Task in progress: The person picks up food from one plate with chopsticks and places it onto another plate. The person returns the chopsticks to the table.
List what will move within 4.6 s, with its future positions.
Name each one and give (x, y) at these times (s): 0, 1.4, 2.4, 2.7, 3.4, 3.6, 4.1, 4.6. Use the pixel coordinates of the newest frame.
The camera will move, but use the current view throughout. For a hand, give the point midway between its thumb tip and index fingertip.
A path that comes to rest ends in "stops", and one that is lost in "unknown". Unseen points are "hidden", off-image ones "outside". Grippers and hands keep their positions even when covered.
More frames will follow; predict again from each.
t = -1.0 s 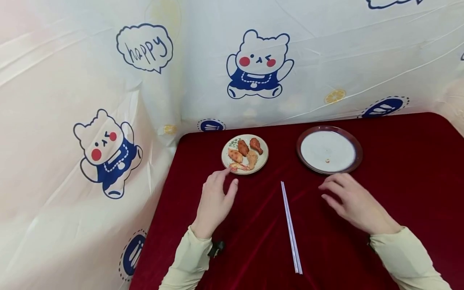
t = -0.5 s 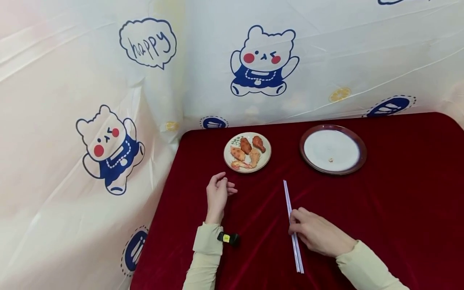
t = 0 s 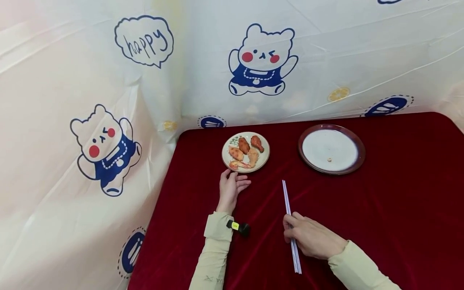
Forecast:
pair of lavender chopsticks: (291, 226) (297, 228) (299, 211) (298, 189) (289, 183) stops
right hand: (287, 240) (289, 241) (284, 215) (294, 194) (281, 184) stops

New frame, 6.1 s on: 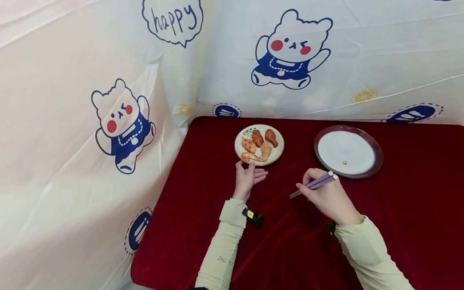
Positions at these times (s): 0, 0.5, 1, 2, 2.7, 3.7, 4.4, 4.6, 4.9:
pair of lavender chopsticks: (312, 185) (310, 182) (308, 179) (278, 161) (277, 162) (279, 165) (284, 166) (286, 167) (289, 167)
orange shrimp: (249, 156) (249, 156) (249, 156) (249, 156) (247, 156) (248, 157) (253, 154) (256, 154) (258, 154)
right hand: (295, 187) (297, 179) (296, 173) (268, 158) (265, 161) (268, 166) (279, 166) (281, 167) (283, 167)

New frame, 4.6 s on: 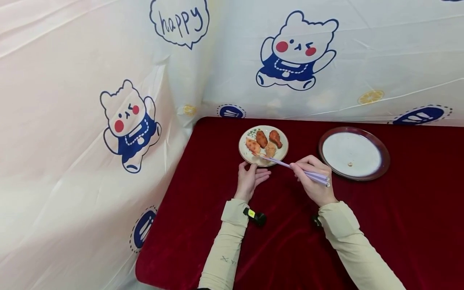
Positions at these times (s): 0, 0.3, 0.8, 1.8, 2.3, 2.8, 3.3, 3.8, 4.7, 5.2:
pair of lavender chopsticks: (291, 168) (293, 168) (310, 164) (368, 167) (361, 164) (356, 159) (361, 158) (364, 157) (369, 163) (366, 163)
orange shrimp: (260, 155) (263, 155) (276, 144) (334, 145) (334, 144) (334, 140) stops
right hand: (285, 168) (288, 168) (304, 162) (365, 164) (353, 163) (348, 159) (353, 153) (358, 150) (365, 156) (362, 155)

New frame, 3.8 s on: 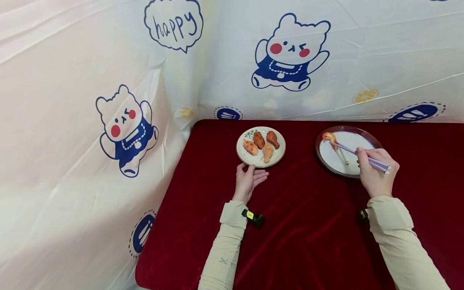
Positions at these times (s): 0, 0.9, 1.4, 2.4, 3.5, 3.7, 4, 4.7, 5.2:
pair of lavender chopsticks: (360, 155) (364, 161) (361, 161) (301, 155) (288, 152) (289, 152) (291, 153) (291, 156) (295, 155)
right hand: (353, 148) (360, 155) (357, 153) (292, 153) (281, 150) (281, 151) (282, 152) (284, 154) (289, 156)

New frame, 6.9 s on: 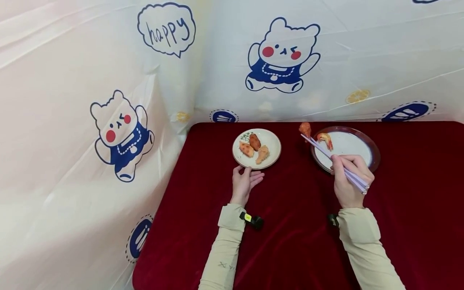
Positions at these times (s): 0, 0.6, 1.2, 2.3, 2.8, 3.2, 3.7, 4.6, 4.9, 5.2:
pair of lavender chopsticks: (333, 160) (350, 154) (367, 155) (364, 161) (362, 157) (363, 158) (365, 159) (369, 157) (347, 156) (303, 165)
reddish-brown chicken drumstick: (305, 130) (324, 119) (342, 121) (345, 138) (345, 137) (345, 136) (344, 136) stops
right hand: (328, 157) (347, 150) (363, 151) (358, 156) (355, 153) (357, 153) (360, 154) (366, 150) (342, 150) (296, 161)

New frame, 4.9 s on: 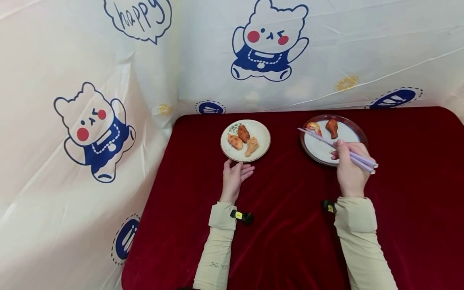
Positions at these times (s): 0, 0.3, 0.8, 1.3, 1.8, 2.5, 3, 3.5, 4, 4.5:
pair of lavender chopsticks: (336, 147) (292, 158) (280, 161) (269, 162) (274, 158) (276, 157) (276, 159) (278, 159) stops
right hand: (332, 141) (285, 154) (271, 155) (259, 160) (267, 157) (269, 155) (269, 158) (272, 157) stops

